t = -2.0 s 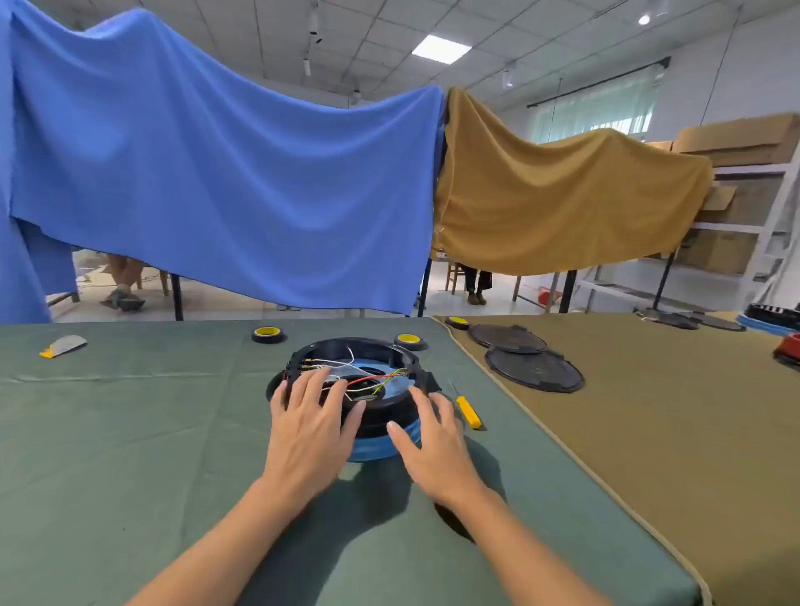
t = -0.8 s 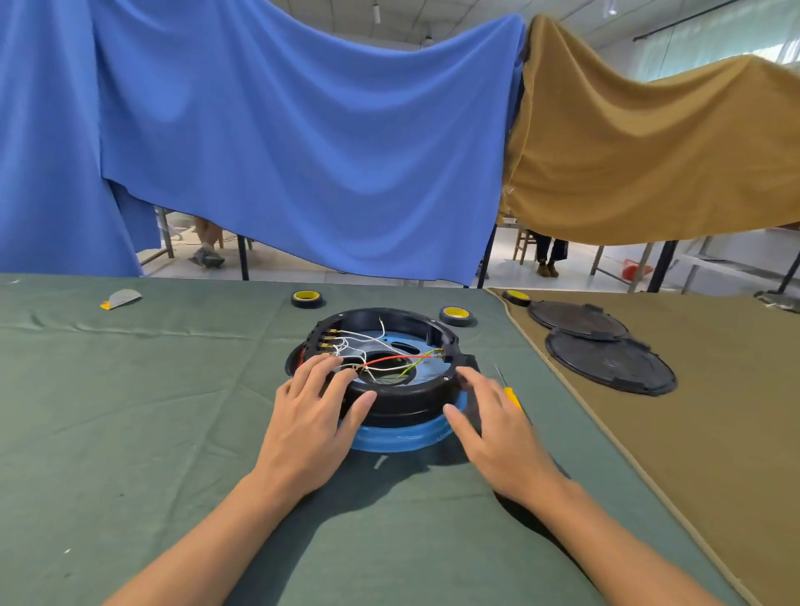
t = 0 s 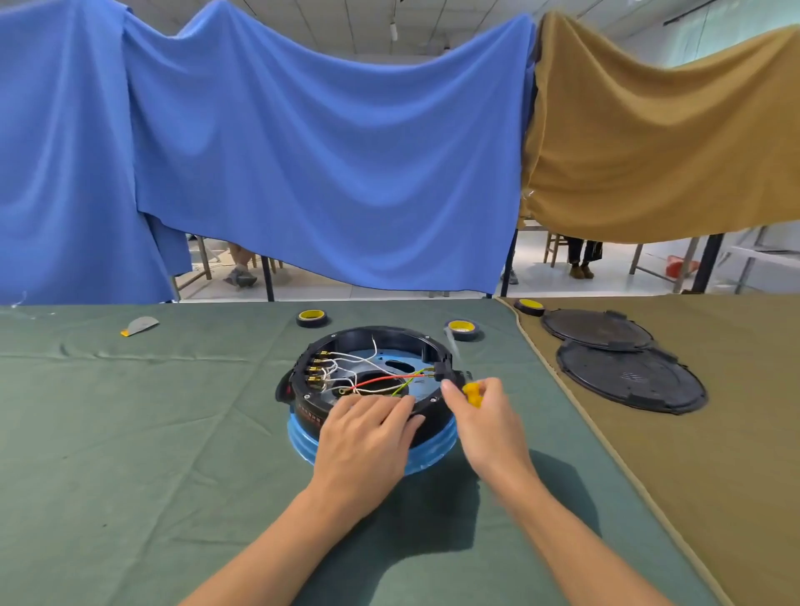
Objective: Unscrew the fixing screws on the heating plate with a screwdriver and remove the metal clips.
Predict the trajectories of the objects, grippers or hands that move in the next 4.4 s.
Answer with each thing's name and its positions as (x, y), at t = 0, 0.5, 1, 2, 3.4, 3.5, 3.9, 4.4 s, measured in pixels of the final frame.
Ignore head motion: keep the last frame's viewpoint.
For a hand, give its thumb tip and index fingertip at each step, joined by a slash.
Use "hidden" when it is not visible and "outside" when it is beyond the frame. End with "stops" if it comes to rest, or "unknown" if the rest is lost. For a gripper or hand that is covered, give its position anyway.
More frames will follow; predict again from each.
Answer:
black and blue cooker base with heating plate: (372, 394) (383, 402) (374, 403) (412, 401) (408, 428) (405, 427) (389, 416) (388, 415)
yellow-handled screwdriver: (470, 386) (457, 390) (462, 352) (472, 399) (496, 395) (494, 399) (487, 377) (478, 386)
left hand: (413, 411)/(406, 408) (317, 379)/(273, 363) (344, 409)/(283, 404) (362, 390)/(342, 377) (456, 410)/(442, 409) (466, 417)/(446, 427) (413, 414)/(421, 387) (454, 436)/(454, 410)
right hand: (447, 380)/(464, 402) (428, 390)/(452, 398) (453, 340)/(456, 377) (460, 390)/(471, 388) (480, 398)/(478, 397) (468, 396)/(479, 394) (496, 372)/(486, 385) (475, 380)/(475, 401)

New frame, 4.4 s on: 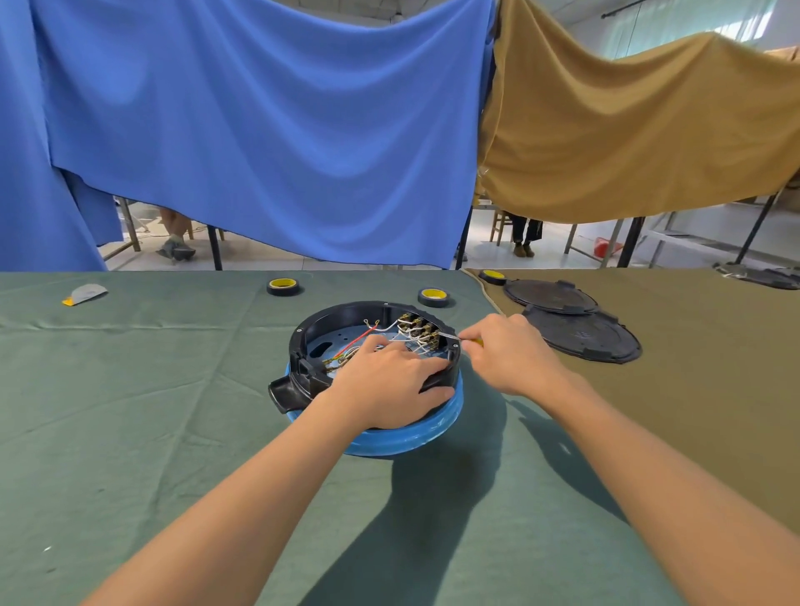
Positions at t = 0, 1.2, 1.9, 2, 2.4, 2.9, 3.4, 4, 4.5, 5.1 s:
yellow-handled screwdriver: (470, 340) (469, 324) (478, 331) (477, 333) (454, 328) (443, 338) (485, 334) (494, 358) (499, 352) (521, 346)
left hand: (450, 384)/(445, 364) (446, 389)/(453, 366) (445, 389)/(453, 368) (446, 390)/(453, 369) (445, 390)/(450, 368) (445, 391)/(446, 369) (445, 356)/(439, 356) (417, 351)/(416, 354) (443, 312)/(444, 313) (458, 242)/(458, 245)
right hand: (466, 335)/(464, 354) (475, 318)/(467, 328) (481, 328)/(467, 334) (473, 332)/(460, 337) (458, 321)/(444, 328) (448, 330)/(436, 337) (479, 331)/(473, 323) (495, 356)/(483, 359) (497, 348)/(485, 351) (488, 336)/(488, 335)

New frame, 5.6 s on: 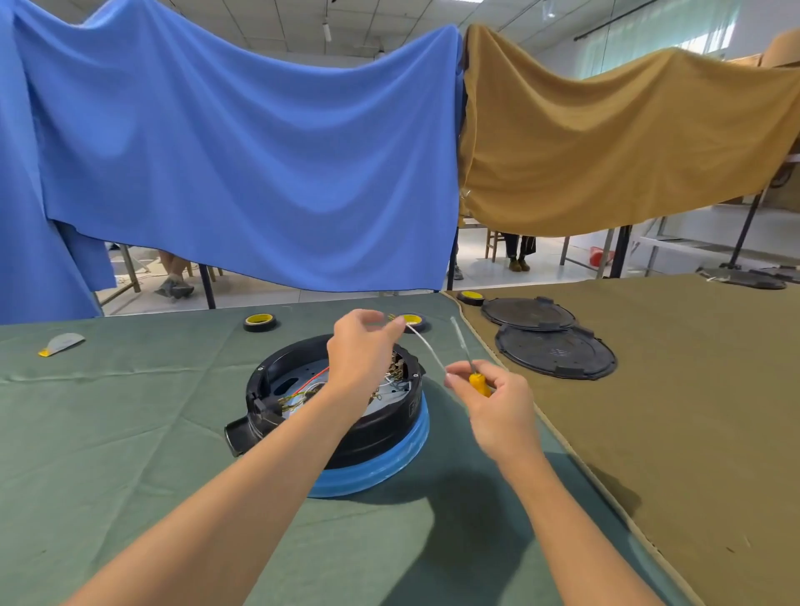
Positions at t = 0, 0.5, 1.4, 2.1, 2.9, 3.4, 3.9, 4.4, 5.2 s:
yellow-handled screwdriver: (475, 375) (479, 374) (450, 370) (418, 364) (403, 360) (404, 353) (405, 362) (416, 356) (418, 357)
long white wire with terminals: (429, 346) hidden hidden hidden hidden (467, 388) stops
left hand: (399, 312)/(386, 315) (426, 387)/(417, 358) (407, 403)/(410, 362) (405, 417)/(411, 374) (406, 421)/(412, 375) (406, 421)/(413, 376) (406, 421)/(413, 373) (407, 410)/(409, 378) (406, 413)/(408, 379)
right hand: (446, 373)/(445, 375) (489, 375)/(483, 379) (444, 373)/(445, 366) (416, 360)/(418, 376) (410, 360)/(415, 372) (414, 346)/(412, 361) (409, 363)/(420, 382) (426, 349)/(422, 358) (433, 354)/(435, 368)

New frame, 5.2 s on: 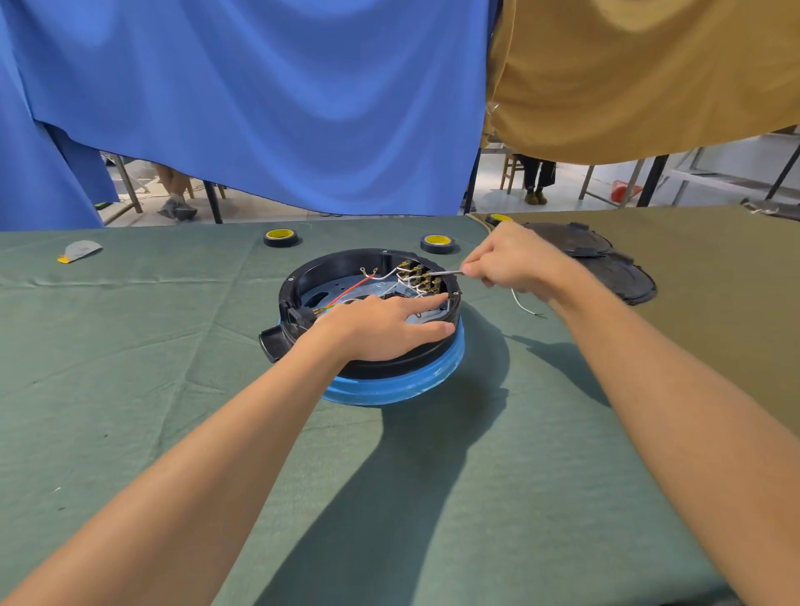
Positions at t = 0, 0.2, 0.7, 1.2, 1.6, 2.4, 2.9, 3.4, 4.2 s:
black and blue cooker base with heating plate: (370, 325) (369, 324) (371, 325) (371, 325) (369, 324) (370, 325) (371, 325) (385, 339) (388, 361)
yellow-handled screwdriver: (460, 271) (476, 267) (461, 278) (452, 284) (450, 283) (449, 283) (454, 280) (458, 273) (456, 263)
left hand: (454, 323)/(452, 292) (453, 322)/(451, 292) (452, 320)/(451, 289) (451, 322)/(450, 290) (453, 323)/(450, 290) (451, 325)/(450, 290) (451, 323)/(450, 290) (410, 242)/(395, 248) (431, 267)/(441, 274)
right hand: (476, 268)/(477, 284) (472, 265)/(468, 276) (471, 276)/(462, 293) (457, 287)/(461, 302) (458, 283)/(459, 302) (460, 278)/(458, 296) (469, 281)/(484, 310) (476, 271)/(467, 287) (461, 249)/(457, 259)

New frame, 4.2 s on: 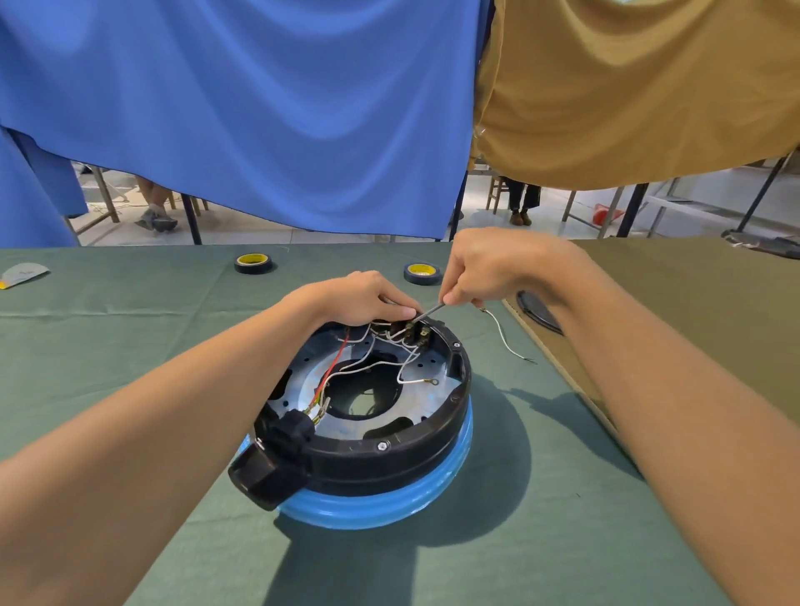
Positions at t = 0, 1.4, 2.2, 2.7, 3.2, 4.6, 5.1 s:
black and blue cooker base with heating plate: (362, 412) (362, 429) stops
yellow-handled screwdriver: (440, 307) (457, 331) (453, 321) (444, 331) (443, 327) (447, 312) (438, 309)
right hand: (446, 293)/(441, 302) (454, 329)/(455, 338) (451, 319)/(437, 320) (450, 321)/(460, 340) (445, 317)/(437, 325) (447, 307)/(433, 315) (445, 301)/(439, 311)

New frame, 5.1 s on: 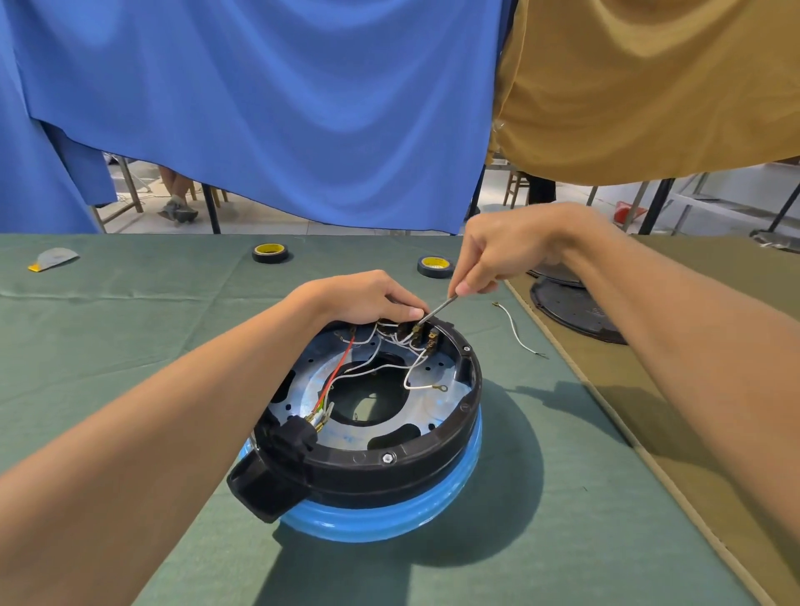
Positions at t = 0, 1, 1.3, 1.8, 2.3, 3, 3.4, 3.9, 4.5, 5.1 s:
black and blue cooker base with heating plate: (366, 417) (367, 420) (366, 417) (364, 412) (342, 381) (226, 370) (309, 366) (341, 362) (337, 364) (336, 369)
yellow-handled screwdriver: (450, 300) (471, 307) (486, 343) (484, 339) (470, 315) (354, 307) (452, 341) (480, 359) (488, 300) (504, 290)
short bent white wire with terminals: hidden (388, 402) (388, 402) (388, 402) (388, 402) (388, 402) (388, 402) (468, 411) (469, 335) (474, 328)
left hand: (419, 313)/(432, 315) (419, 312)/(432, 316) (417, 309)/(427, 306) (282, 373)/(252, 387) (258, 347)/(260, 364) (138, 351)/(139, 360) (232, 339)/(238, 350) (265, 337)/(270, 349) (422, 335)/(409, 343) (435, 363)/(412, 370)
right hand: (456, 292)/(451, 302) (473, 304)/(460, 311) (476, 336)/(470, 325) (490, 342)/(472, 353) (479, 318)/(464, 331) (360, 307)/(351, 324) (438, 363)/(439, 354) (466, 393)/(461, 376) (486, 312)/(477, 308) (484, 294)/(497, 289)

